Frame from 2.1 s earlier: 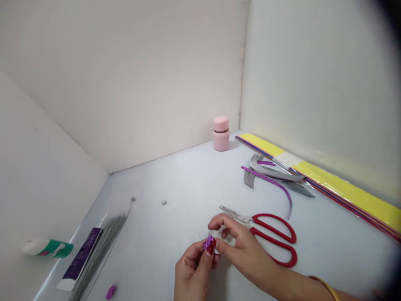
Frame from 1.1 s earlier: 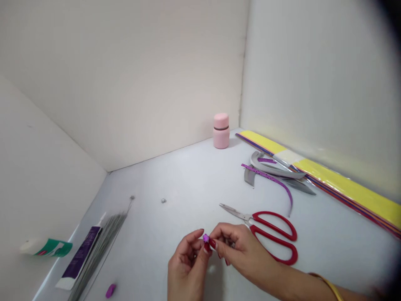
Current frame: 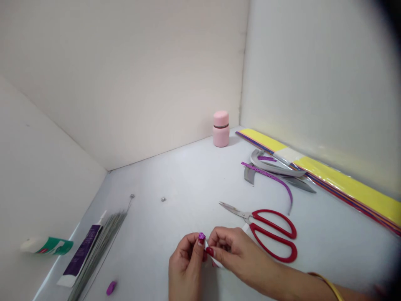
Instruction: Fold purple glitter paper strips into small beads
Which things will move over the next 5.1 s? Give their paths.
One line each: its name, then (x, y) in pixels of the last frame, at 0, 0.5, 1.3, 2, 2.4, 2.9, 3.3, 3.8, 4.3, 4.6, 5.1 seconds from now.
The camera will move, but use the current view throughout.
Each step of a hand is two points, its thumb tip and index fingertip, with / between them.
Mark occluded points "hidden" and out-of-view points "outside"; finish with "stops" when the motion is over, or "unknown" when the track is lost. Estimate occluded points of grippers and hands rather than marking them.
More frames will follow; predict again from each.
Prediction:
purple glitter paper strip with folded bead: (202, 237) (200, 235) (202, 237) (205, 241) (193, 233) (191, 233) (195, 236) (199, 238) (202, 240) stops
left hand: (205, 236)/(207, 243) (204, 235)/(206, 244) (204, 236)/(206, 242) (207, 241)/(208, 246) (197, 232)/(196, 239) (194, 231)/(194, 236) (196, 234)/(196, 237) (200, 236)/(200, 239) (202, 238)/(201, 240) (202, 240)/(200, 240) (206, 237)/(206, 243)
right hand: (208, 250)/(211, 254) (215, 244)/(214, 250) (212, 248)/(208, 245) (214, 240)/(210, 249) (219, 251)/(209, 251) (217, 237)/(220, 248) (215, 257)/(213, 272) (212, 251)/(212, 264) (207, 245)/(211, 253) (208, 249)/(208, 250) (210, 242)/(217, 246)

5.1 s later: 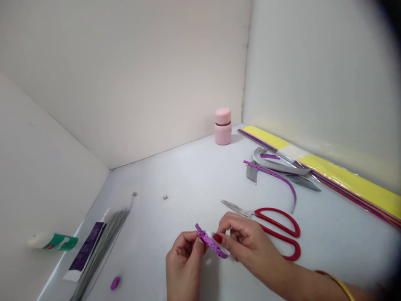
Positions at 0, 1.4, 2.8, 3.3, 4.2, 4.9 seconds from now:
purple glitter paper strip with folded bead: (205, 237) (220, 244) (220, 245) (220, 241) (219, 240) (214, 241)
left hand: (207, 235)/(207, 241) (224, 245)/(223, 254) (225, 246)/(225, 256) (224, 246)/(226, 254) (223, 244)/(224, 254) (221, 244)/(220, 251)
right hand: (211, 240)/(218, 244) (211, 231)/(222, 239) (213, 231)/(224, 243) (215, 224)/(225, 237) (213, 229)/(223, 240) (211, 235)/(218, 239)

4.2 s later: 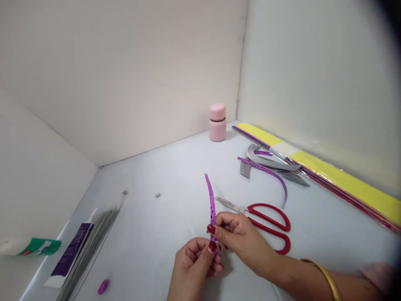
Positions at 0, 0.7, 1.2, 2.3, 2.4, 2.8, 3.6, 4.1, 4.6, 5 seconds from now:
purple glitter paper strip with folded bead: (213, 238) (208, 239) (206, 234) (207, 234) (206, 232) (208, 234) stops
left hand: (218, 242)/(218, 252) (215, 242)/(214, 249) (211, 237)/(212, 241) (210, 236)/(210, 236) (209, 236)/(209, 236) (207, 235)/(206, 236) (211, 238)/(214, 245) (211, 237)/(213, 245) (211, 239)/(212, 239) (212, 239)/(212, 242)
right hand: (207, 227)/(218, 238) (205, 234)/(212, 237) (204, 231)/(209, 234) (206, 230)/(210, 238) (205, 231)/(210, 238) (207, 223)/(211, 234) (207, 225)/(210, 235) (205, 230)/(211, 236) (206, 227)/(212, 233) (205, 234)/(214, 236)

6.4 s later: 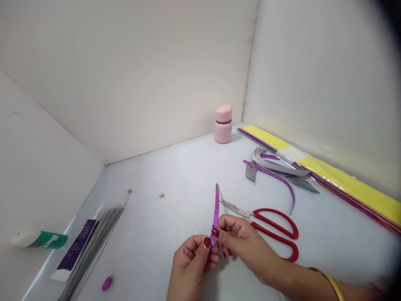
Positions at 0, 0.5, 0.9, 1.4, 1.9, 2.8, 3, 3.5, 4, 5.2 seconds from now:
purple glitter paper strip with folded bead: (213, 240) (213, 240) (211, 236) (212, 239) (212, 239) (209, 236) (208, 236) (197, 240) (197, 248) (204, 231)
left hand: (212, 238)/(214, 247) (218, 242)/(222, 250) (213, 237)/(218, 249) (210, 236)/(216, 246) (211, 236)/(215, 245) (211, 239)/(208, 237) (210, 238)/(207, 230) (196, 232)/(195, 234) (196, 240)/(200, 241) (196, 240)/(202, 240)
right hand: (212, 230)/(220, 238) (210, 232)/(217, 240) (210, 237)/(216, 240) (210, 231)/(216, 237) (211, 231)/(217, 236) (209, 237)/(216, 238) (209, 239)/(214, 239) (216, 250)/(213, 256) (215, 249)/(203, 235) (215, 236)/(210, 243)

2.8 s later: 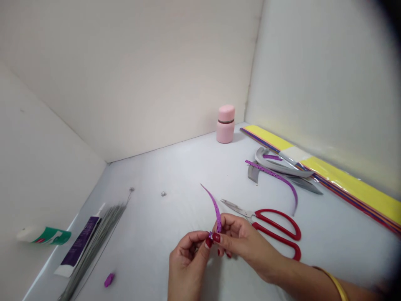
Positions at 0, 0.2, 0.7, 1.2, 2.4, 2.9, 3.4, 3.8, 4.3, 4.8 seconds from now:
purple glitter paper strip with folded bead: (211, 236) (210, 236) (198, 239) (199, 247) (206, 230) (209, 232) (209, 235) (204, 233) stops
left hand: (213, 238)/(209, 236) (212, 238)/(209, 230) (197, 231)/(196, 233) (197, 239)/(202, 240) (198, 239)/(203, 239) (209, 237)/(212, 245) (214, 241)/(215, 251) (209, 238)/(207, 251) (208, 237)/(209, 242) (206, 235)/(206, 238)
right hand: (211, 237)/(218, 237) (211, 239)/(216, 239) (218, 250)/(215, 255) (217, 249)/(205, 235) (217, 235)/(211, 243) (209, 233)/(213, 238) (209, 234)/(216, 240) (207, 239)/(207, 247) (209, 236)/(215, 248) (209, 240)/(210, 248)

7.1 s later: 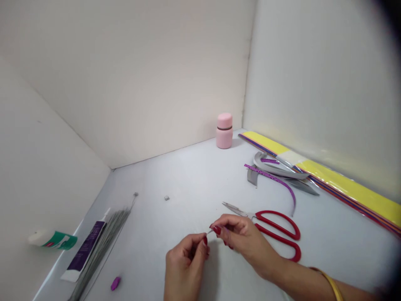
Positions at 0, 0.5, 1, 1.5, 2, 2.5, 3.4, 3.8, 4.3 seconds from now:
purple glitter paper strip with folded bead: (209, 233) (201, 230) (206, 231) (206, 229) (206, 233) (202, 235) (193, 228) (196, 229) (191, 226)
left hand: (208, 241)/(211, 243) (189, 237)/(194, 230) (204, 234)/(206, 234) (206, 234)/(206, 234) (208, 236)/(209, 235) (206, 235)/(207, 240) (197, 229)/(197, 239) (198, 229)/(200, 240) (196, 228)/(196, 237)
right hand: (214, 228)/(212, 234) (221, 228)/(215, 236) (211, 237)/(212, 244) (209, 237)/(212, 243) (209, 237)/(212, 243) (209, 238)/(211, 240) (221, 229)/(214, 235) (215, 242)/(207, 249) (226, 241)/(210, 250)

